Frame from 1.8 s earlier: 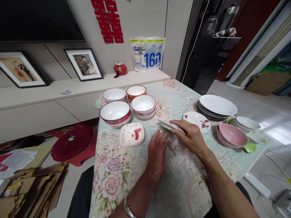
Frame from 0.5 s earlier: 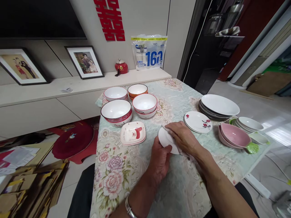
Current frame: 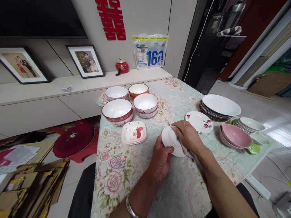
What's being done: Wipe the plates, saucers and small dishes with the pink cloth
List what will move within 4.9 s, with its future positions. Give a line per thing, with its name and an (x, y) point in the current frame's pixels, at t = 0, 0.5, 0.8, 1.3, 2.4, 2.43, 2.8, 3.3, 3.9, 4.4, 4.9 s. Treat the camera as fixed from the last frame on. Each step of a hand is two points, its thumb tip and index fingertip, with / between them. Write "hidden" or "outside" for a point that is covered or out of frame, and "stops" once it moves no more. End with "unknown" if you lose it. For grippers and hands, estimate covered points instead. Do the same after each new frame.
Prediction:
small white plate with red flowers: (175, 141) (176, 144) (171, 139) (174, 143) (169, 137) (169, 138) (170, 138) (173, 141) (172, 141) (168, 143) (167, 144)
pink cloth: (186, 148) (187, 151) (184, 151) (184, 149) (183, 154) (183, 153) (184, 153) (184, 150) (185, 150) (182, 154) (180, 156)
left hand: (175, 150)/(170, 133) (175, 150)/(172, 134) (174, 150)/(168, 131) (174, 153)/(172, 134) (174, 152)/(170, 132) (174, 151)/(170, 132) (174, 152)/(170, 131) (174, 151)/(172, 133) (176, 150)/(168, 133) (178, 153)/(174, 136) (177, 155)/(173, 139)
right hand: (174, 128)/(170, 125) (174, 128)/(171, 128) (176, 128)/(172, 126) (174, 129)/(170, 128) (170, 135)/(165, 133) (171, 134)/(167, 131) (174, 133)/(173, 132) (177, 129)/(174, 127) (177, 127)/(175, 128) (169, 135)/(164, 134) (167, 136)/(163, 136)

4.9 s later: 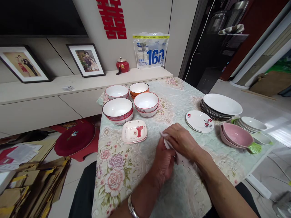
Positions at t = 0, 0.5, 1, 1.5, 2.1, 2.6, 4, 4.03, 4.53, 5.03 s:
small white plate with red flowers: (168, 143) (171, 139) stops
pink cloth: (181, 155) (184, 150) (184, 150) (183, 151) (180, 154) (182, 150) (185, 155) (184, 157) (186, 160) (181, 151)
left hand: (177, 154)/(173, 138) (176, 148)/(169, 133) (177, 150)/(172, 131) (178, 151)/(174, 133) (177, 155)/(174, 137) (177, 153)/(174, 132) (172, 149)/(170, 131) (172, 149)/(170, 131) (173, 151)/(172, 131) (174, 152)/(171, 132)
right hand: (167, 135)/(163, 135) (175, 128)/(173, 127) (176, 127)/(173, 127) (172, 131)/(168, 130) (166, 137)/(161, 135) (175, 129)/(171, 125) (180, 137)/(175, 137) (179, 139)/(175, 139) (179, 141)/(177, 143) (172, 130)/(169, 128)

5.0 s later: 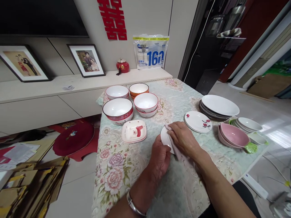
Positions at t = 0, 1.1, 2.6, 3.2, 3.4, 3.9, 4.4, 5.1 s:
small white plate with red flowers: (170, 139) hidden (172, 145) (171, 140) (171, 140) (171, 140) (174, 141) (169, 139)
pink cloth: (179, 150) (192, 156) (184, 154) (181, 151) (182, 157) (183, 150) (187, 151) (183, 151)
right hand: (171, 130)/(168, 128) (181, 147)/(179, 150) (172, 133)/(167, 132) (174, 131)/(169, 129) (169, 137)/(163, 138) (176, 129)/(172, 126) (178, 129)/(174, 127) (175, 133)/(171, 131)

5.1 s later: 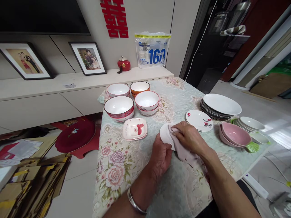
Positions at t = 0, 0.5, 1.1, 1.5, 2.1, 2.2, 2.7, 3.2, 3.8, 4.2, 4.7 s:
pink cloth: (183, 150) (185, 150) (184, 149) (182, 149) (183, 147) (182, 147) (182, 149) (184, 148) (184, 149) (186, 155) (187, 153)
left hand: (174, 148)/(170, 129) (174, 150)/(174, 131) (175, 145)/(171, 129) (176, 147)/(173, 130) (173, 147)/(169, 127) (174, 148)/(169, 127) (173, 148)/(169, 128) (174, 149)/(171, 128) (175, 151)/(173, 130) (173, 151)/(173, 132) (162, 132)/(169, 127)
right hand: (175, 132)/(172, 130) (178, 129)/(172, 128) (180, 127)/(178, 127) (176, 130)/(170, 127) (180, 127)/(176, 125) (177, 129)/(172, 126) (179, 130)/(173, 128) (179, 130)/(174, 128) (177, 129)/(170, 126) (176, 142)/(167, 142) (177, 140)/(170, 139)

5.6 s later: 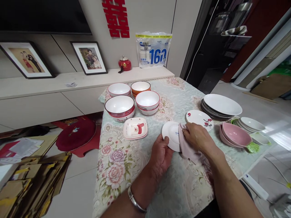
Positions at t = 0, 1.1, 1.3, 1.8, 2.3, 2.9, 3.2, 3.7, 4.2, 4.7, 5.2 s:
small white plate with red flowers: (175, 136) (167, 131) (168, 133) (169, 133) (170, 134) (171, 136) (173, 138) (173, 139) (165, 131) (164, 130) (172, 121)
pink cloth: (189, 149) (185, 151) (189, 150) (180, 154) (185, 147) (184, 146) (183, 146) (185, 150) (180, 149) (175, 149) (176, 132)
left hand: (171, 135)/(171, 129) (169, 135)/(162, 124) (170, 136)/(163, 125) (163, 131)/(166, 124) (161, 131)/(166, 126) (170, 134)/(169, 127) (174, 137)/(169, 127) (176, 138)/(171, 127) (165, 131)/(161, 123) (158, 130)/(160, 122) (163, 131)/(161, 126)
right hand: (186, 129)/(186, 132) (180, 135)/(183, 138) (183, 132)/(184, 134) (177, 141)/(177, 143) (178, 129)/(180, 130) (181, 127)/(182, 128) (176, 127)/(176, 126) (173, 126)/(169, 124) (173, 131)/(175, 133) (176, 138)/(165, 130) (184, 125)/(179, 118)

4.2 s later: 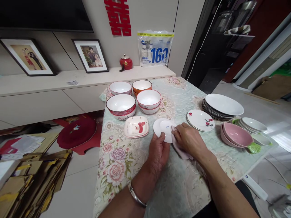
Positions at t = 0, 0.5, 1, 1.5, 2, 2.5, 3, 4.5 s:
small white plate with red flowers: (166, 130) (165, 129) (173, 121) (171, 129) (172, 134) (170, 134) (172, 135) (174, 135)
pink cloth: (181, 148) (176, 148) (177, 131) (178, 136) (177, 126) (168, 134) (170, 131) (173, 138)
left hand: (166, 130)/(162, 122) (160, 128)/(161, 121) (164, 130)/(162, 125) (166, 130)/(165, 124) (168, 132)/(166, 126) (161, 130)/(167, 126) (162, 129)/(170, 126) (162, 129)/(172, 127)
right hand: (174, 131)/(176, 133) (177, 137)/(167, 129) (185, 124)/(180, 118) (183, 124)/(180, 122) (179, 125)/(177, 120) (170, 133)/(163, 128) (173, 130)/(167, 123) (177, 138)/(165, 134)

